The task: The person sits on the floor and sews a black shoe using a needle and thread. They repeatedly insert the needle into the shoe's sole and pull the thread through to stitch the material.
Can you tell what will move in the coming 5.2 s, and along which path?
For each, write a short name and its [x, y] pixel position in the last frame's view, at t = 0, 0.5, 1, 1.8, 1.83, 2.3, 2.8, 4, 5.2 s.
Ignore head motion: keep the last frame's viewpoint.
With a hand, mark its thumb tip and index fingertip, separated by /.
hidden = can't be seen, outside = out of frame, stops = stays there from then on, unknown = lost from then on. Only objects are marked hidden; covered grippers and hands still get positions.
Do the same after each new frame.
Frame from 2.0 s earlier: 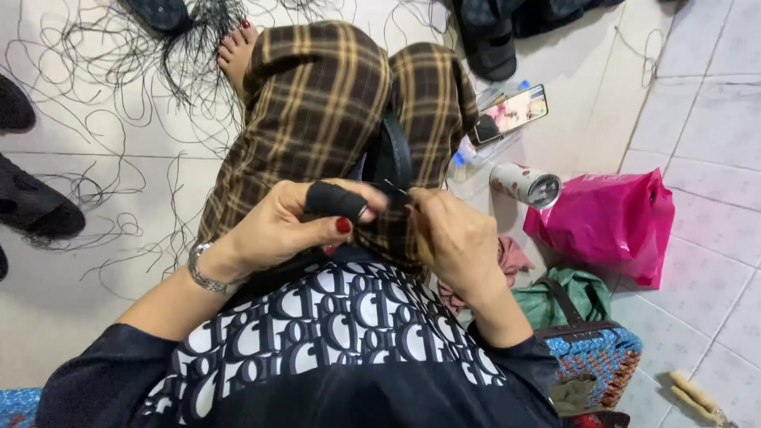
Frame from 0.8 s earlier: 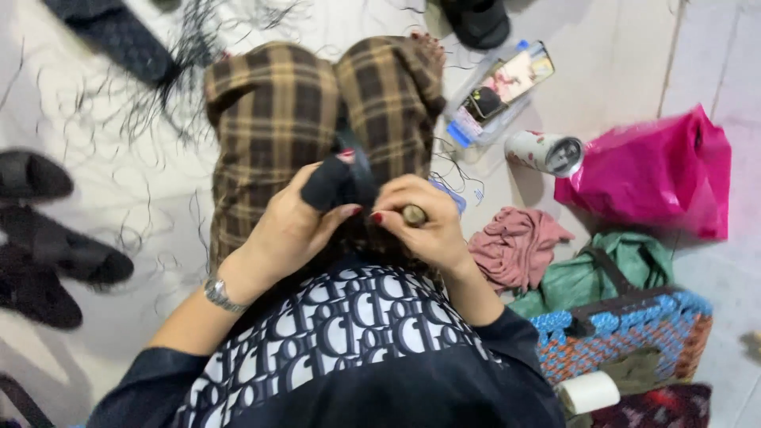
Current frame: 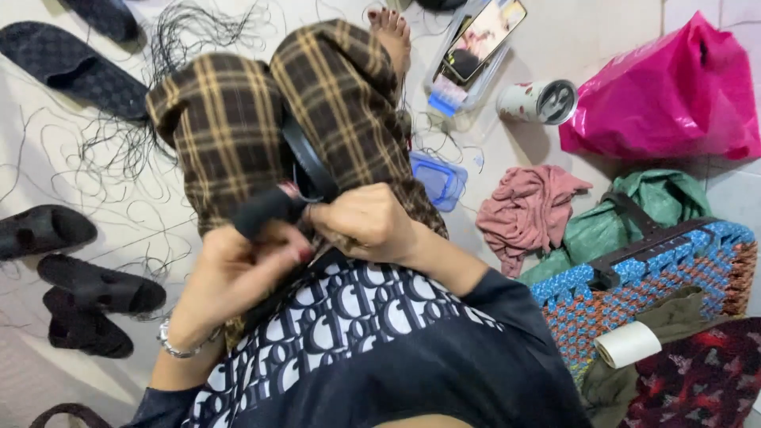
black checkered slide sandal: [307, 160] [307, 176] [279, 139] [299, 172] [299, 172] [299, 172] [299, 172] [299, 172] [314, 177]
wooden-handled sewing awl: [319, 207] [477, 108] [277, 188] [364, 217] [365, 215] [308, 325] [355, 209] [333, 211] [376, 220]
left hand: [293, 254]/[287, 238] [312, 237]/[281, 205] [295, 207]/[289, 203] [294, 203]/[258, 230] [294, 201]/[260, 229] [259, 243]/[247, 244] unknown
right hand: [310, 211]/[307, 198] [483, 115]/[476, 78] [288, 177]/[270, 144] [330, 211]/[331, 219] [331, 209]/[332, 218] [326, 327]/[304, 322] [366, 203]/[313, 202] [354, 227]/[335, 211] [386, 233]/[344, 209]

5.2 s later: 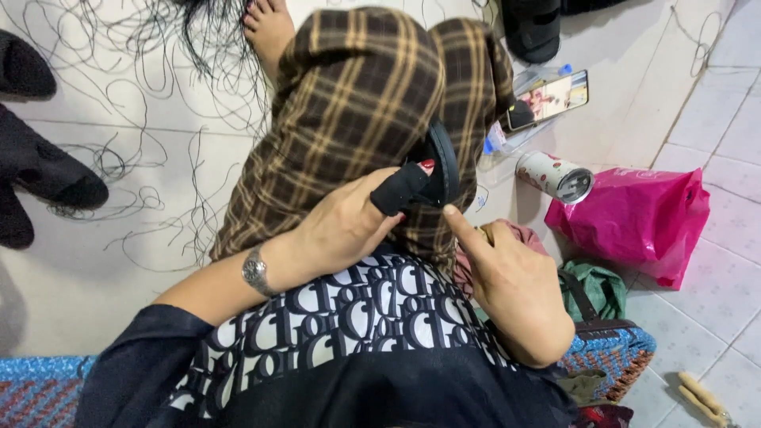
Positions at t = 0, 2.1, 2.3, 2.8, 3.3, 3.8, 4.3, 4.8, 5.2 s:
black checkered slide sandal: [438, 164] [421, 155] [421, 155] [434, 123] [418, 153] [438, 157] [441, 153] [418, 164] [418, 164]
wooden-handled sewing awl: [478, 232] [462, 228] [469, 219] [457, 194] [477, 220] [478, 224] [462, 206] [432, 216] [449, 218]
black sewing thread: hidden hidden hidden hidden [361, 164] [373, 175] [388, 188] [408, 206] [419, 205]
left hand: [403, 207]/[408, 185] [401, 201]/[365, 202] [411, 181]/[375, 194] [400, 182]/[382, 195] [115, 69]/[114, 77] [433, 181]/[413, 165] [416, 145]/[410, 160] [383, 248]/[391, 238] [402, 231]/[414, 212]
right hand: [479, 247]/[449, 207] [434, 217]/[440, 205] [436, 201]/[437, 210] [429, 186]/[443, 159] [470, 223]/[448, 200] [482, 232]/[447, 190] [464, 211]/[441, 183] [440, 235]/[443, 218] [450, 236]/[441, 213]

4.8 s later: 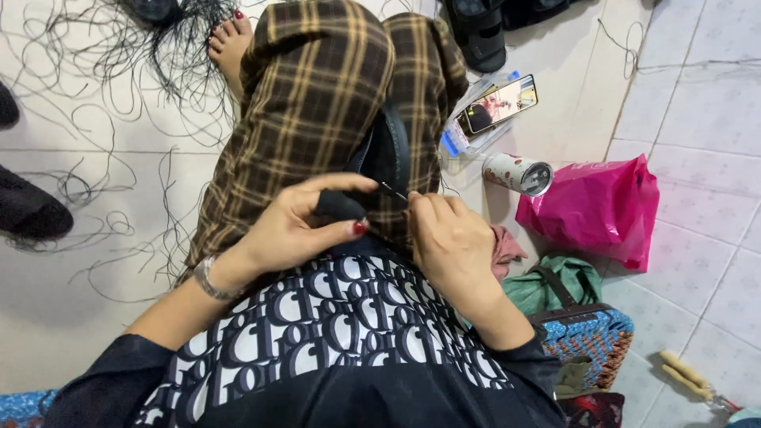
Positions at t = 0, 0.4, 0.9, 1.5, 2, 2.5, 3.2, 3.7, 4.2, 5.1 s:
black checkered slide sandal: [386, 151] [386, 151] [389, 146] [385, 151] [382, 151] [395, 152] [387, 147] [387, 147] [387, 147] [395, 125]
wooden-handled sewing awl: [404, 197] [420, 198] [470, 239] [455, 224] [454, 220] [478, 218] [391, 204] [642, 230] [452, 217] [432, 159]
left hand: [360, 224]/[366, 214] [377, 210]/[387, 191] [367, 203]/[375, 157] [365, 199]/[373, 151] [353, 201]/[360, 145] [367, 200]/[377, 137] [286, 217]/[295, 172] unknown
right hand: [414, 214]/[414, 198] [423, 215]/[413, 193] [465, 259]/[436, 210] [426, 227]/[425, 218] [433, 233]/[437, 230] [465, 227]/[463, 228] [397, 206]/[383, 194] [627, 223]/[668, 213] [415, 214]/[418, 215] [404, 157]/[405, 138]

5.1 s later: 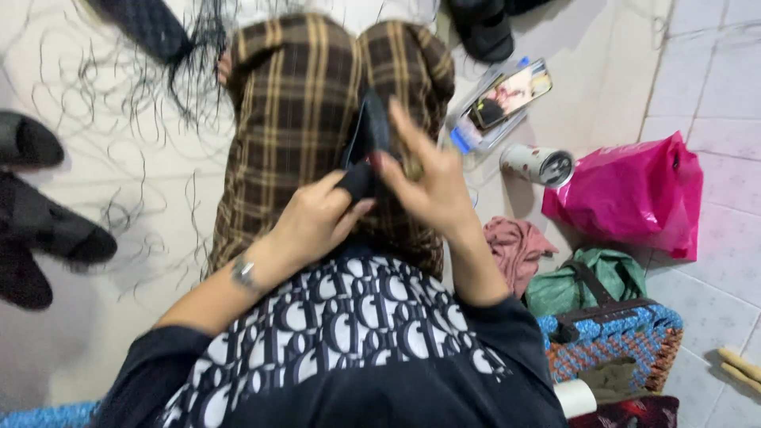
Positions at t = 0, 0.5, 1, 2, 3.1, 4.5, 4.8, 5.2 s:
black checkered slide sandal: [371, 137] [370, 143] [370, 143] [387, 132] [373, 147] [375, 151] [384, 151] [370, 147]
wooden-handled sewing awl: [411, 168] [417, 207] [433, 258] [422, 198] [394, 203] [446, 239] [475, 220] [360, 219]
black sewing thread: hidden hidden hidden hidden hidden [389, 223] [419, 213] hidden
left hand: [368, 197]/[347, 202] [369, 179]/[340, 202] [122, 143]/[112, 157] [401, 188]/[381, 159] [361, 217]/[336, 223] [371, 205]/[363, 155] [382, 203]/[381, 171] [333, 226]/[326, 210]
right hand: [384, 168]/[382, 149] [387, 195]/[387, 203] [435, 266]/[407, 248] [417, 213]/[399, 183] [412, 216]/[405, 204] [412, 239]/[410, 242] [441, 230]/[438, 232] [380, 242]/[371, 242]

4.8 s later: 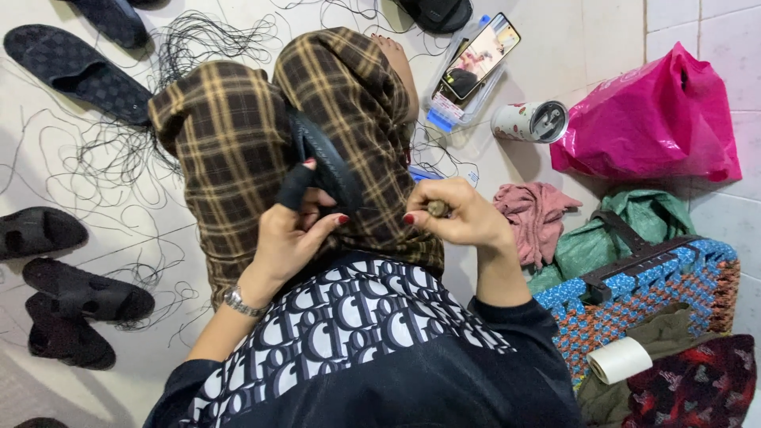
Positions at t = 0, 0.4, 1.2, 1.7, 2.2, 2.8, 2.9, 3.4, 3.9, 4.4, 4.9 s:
black checkered slide sandal: [325, 164] [309, 164] [309, 164] [309, 164] [309, 164] [318, 149] [319, 155] [320, 173] [320, 173] [319, 183] [319, 190]
wooden-handled sewing awl: [436, 208] [320, 235] [382, 222] [350, 298] [383, 206] [358, 198] [357, 210] [355, 220] [350, 220] [421, 250] [406, 250]
black sewing thread: [378, 215] hidden hidden hidden hidden hidden hidden [312, 228] [246, 229] [302, 239] [355, 249]
left hand: [339, 214]/[327, 184] [291, 250]/[281, 237] [320, 206]/[292, 234] [279, 240]/[259, 232] [335, 227]/[296, 179] [334, 209]/[319, 181] [331, 217]/[308, 210] [298, 267]/[298, 265] [302, 257]/[308, 254] [325, 249]/[311, 205] [330, 235]/[319, 212]
right hand: [403, 226]/[402, 229] [346, 253]/[337, 255] [348, 213]/[350, 220] [381, 321]/[342, 311] [397, 220]/[340, 201] [368, 205]/[329, 194] [364, 211]/[337, 200] [367, 233]/[360, 221] [362, 231]/[357, 220] [416, 267]/[393, 235] [369, 260]/[372, 255]

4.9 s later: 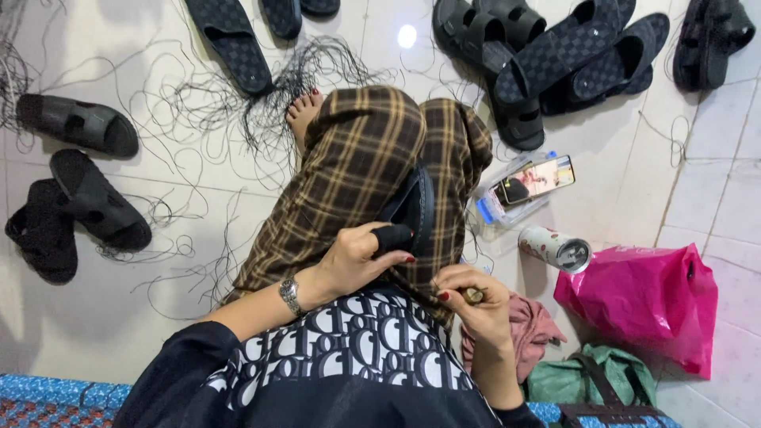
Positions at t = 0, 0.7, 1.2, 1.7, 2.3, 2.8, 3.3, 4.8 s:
black checkered slide sandal: [413, 212] [416, 205] [416, 205] [416, 205] [416, 205] [404, 163] [424, 169] [437, 167]
wooden-handled sewing awl: [472, 294] [463, 288] [507, 311] [445, 277] [465, 264] [493, 224] [443, 240] [438, 234]
left hand: [407, 252]/[410, 229] [395, 256]/[367, 261] [321, 225]/[311, 237] [402, 246]/[373, 250] [414, 232]/[387, 237] [365, 201]/[360, 187] [405, 247]/[411, 198] [414, 199]/[416, 199]
right hand: [434, 287]/[438, 285] [452, 292]/[440, 281] [528, 283]/[540, 284] [421, 269]/[427, 252] [438, 240]/[442, 238] [463, 223]/[469, 197] [421, 242]/[428, 211] [440, 253]/[431, 225]

